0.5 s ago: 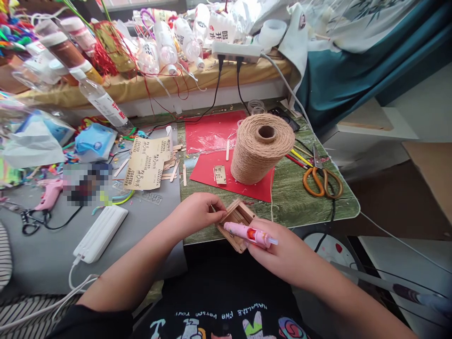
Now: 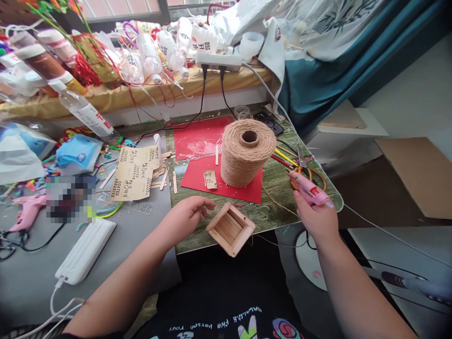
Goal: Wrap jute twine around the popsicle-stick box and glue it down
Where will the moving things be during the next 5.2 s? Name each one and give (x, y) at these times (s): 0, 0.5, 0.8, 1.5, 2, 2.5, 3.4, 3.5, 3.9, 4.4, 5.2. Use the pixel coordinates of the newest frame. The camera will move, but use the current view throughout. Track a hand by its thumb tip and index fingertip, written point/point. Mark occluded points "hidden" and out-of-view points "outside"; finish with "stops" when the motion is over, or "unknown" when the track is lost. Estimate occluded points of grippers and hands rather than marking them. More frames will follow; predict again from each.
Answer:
popsicle-stick box: (230, 229) (230, 229) (232, 227) (225, 231) (226, 233) (227, 232) (230, 227) (230, 230) (228, 235) (239, 225) (238, 221)
pink hot glue gun: (309, 189) (297, 189) stops
jute twine strand: (277, 203) (277, 203) (285, 196) (282, 195) (280, 195) (281, 195) (283, 196) stops
left hand: (203, 210)/(214, 209) (215, 258)/(218, 203) (219, 257)/(220, 204) (228, 250)/(205, 211) (227, 250)/(224, 219) (225, 249)/(223, 213) (228, 244)/(225, 198) (227, 247)/(225, 202) (225, 255)/(219, 211) (230, 245)/(224, 206) (240, 238)/(253, 191)
right hand: (297, 190)/(296, 173) (294, 195)/(305, 184) (258, 211)/(250, 202) (236, 206)/(230, 205) (234, 205)/(230, 208) (232, 204)/(229, 209) (238, 208)/(236, 211) (241, 209)/(239, 215) (242, 209)/(241, 216) (251, 202)/(245, 202) (247, 201)/(243, 201)

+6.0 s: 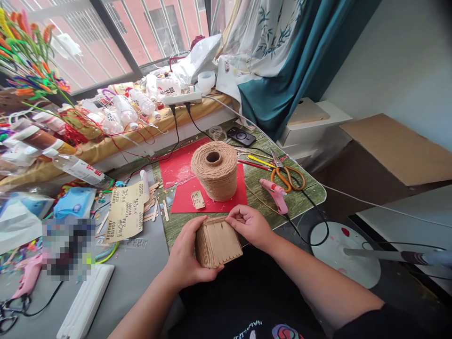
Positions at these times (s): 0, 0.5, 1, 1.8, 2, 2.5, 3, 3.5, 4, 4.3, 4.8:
popsicle-stick box: (218, 243) (218, 252) (218, 250) (218, 250) (217, 250) (214, 249) (218, 245) (220, 253) (216, 251) (213, 252) (216, 254)
left hand: (216, 262)/(205, 220) (219, 276)/(202, 230) (223, 274)/(200, 236) (222, 277)/(196, 234) (222, 281)/(193, 234) (214, 278)/(191, 228) (213, 261)/(206, 219) (223, 268)/(209, 228) (220, 268)/(204, 229) (215, 269)/(203, 233) (222, 277)/(214, 224)
right hand: (226, 219)/(230, 221) (227, 226)/(226, 221) (225, 228)/(229, 223) (229, 222)/(226, 220) (229, 222)/(226, 221) (226, 221)/(219, 219) (221, 224)/(216, 221) (216, 231)/(217, 231) (220, 228)/(222, 226) (217, 229)/(220, 229) (216, 228)/(218, 230)

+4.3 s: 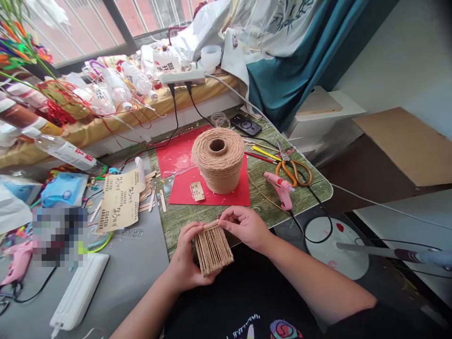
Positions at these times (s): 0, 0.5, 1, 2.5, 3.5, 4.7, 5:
popsicle-stick box: (213, 249) (217, 251) (216, 249) (223, 241) stops
left hand: (214, 265)/(203, 229) (222, 275)/(215, 219) (215, 263)/(212, 221) (220, 262)/(205, 224) (221, 260)/(207, 224) (204, 226)/(212, 226) (205, 226)/(214, 224)
right hand: (219, 225)/(221, 224) (218, 224)/(218, 225) (220, 227)/(220, 227) (228, 220)/(234, 218) (233, 215)/(226, 216) (227, 218)/(224, 217) (227, 218)/(225, 217)

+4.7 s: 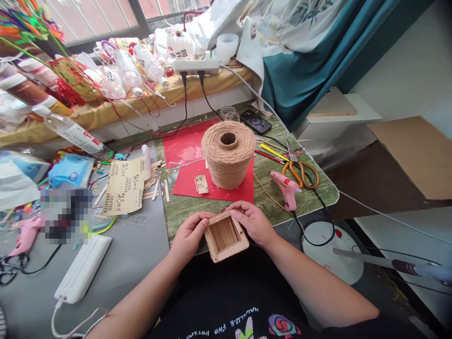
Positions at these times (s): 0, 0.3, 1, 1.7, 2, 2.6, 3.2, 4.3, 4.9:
pink hot glue gun: (286, 187) (286, 187) (286, 187) (286, 187) (286, 187) (294, 187) (237, 245) stops
left hand: (208, 218)/(214, 219) (208, 218)/(216, 217) (205, 223)/(215, 217) (204, 233)/(208, 230) (204, 233)/(206, 233) (205, 229)/(203, 230) stops
right hand: (231, 212)/(228, 211) (231, 212)/(229, 211) (231, 211)/(228, 210) (273, 209)/(264, 204) unknown

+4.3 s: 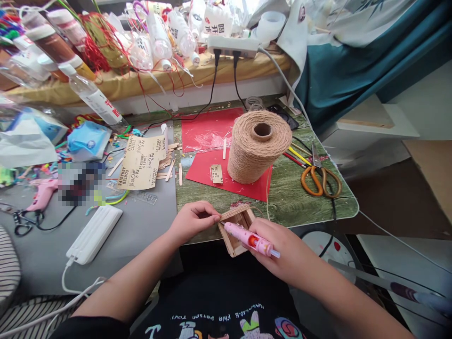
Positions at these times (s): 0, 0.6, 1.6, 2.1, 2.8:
popsicle-stick box: (237, 229) (238, 230) (249, 233) stops
pink hot glue gun: (249, 240) (254, 239) (295, 233) (289, 233) (284, 234)
left hand: (220, 218)/(218, 219) (220, 217)/(218, 219) (246, 212)/(250, 210) (246, 209)/(246, 209) (245, 208)/(245, 209)
right hand: (251, 242)/(254, 247) (251, 243)/(257, 248) (286, 237)/(290, 241) (285, 238)/(286, 239) (283, 238)/(287, 241)

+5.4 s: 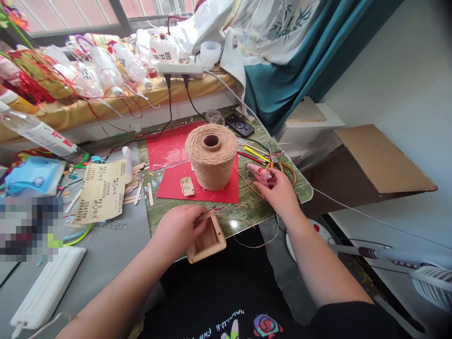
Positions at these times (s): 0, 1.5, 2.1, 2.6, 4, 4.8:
popsicle-stick box: (208, 239) (207, 238) (208, 238) (207, 238) (212, 238) (217, 242)
jute twine strand: (258, 245) (274, 235) (275, 236) (275, 236) (252, 187) (253, 185)
left hand: (204, 218)/(205, 217) (205, 220)/(210, 215) (203, 221)/(210, 215) (204, 220)/(210, 214) (204, 224)/(201, 222) (218, 222)/(213, 217)
right hand: (260, 182)/(271, 168) (217, 214)/(217, 217) (218, 215)/(219, 219) (218, 216)/(217, 220) (221, 213)/(223, 214) (221, 218)/(218, 217)

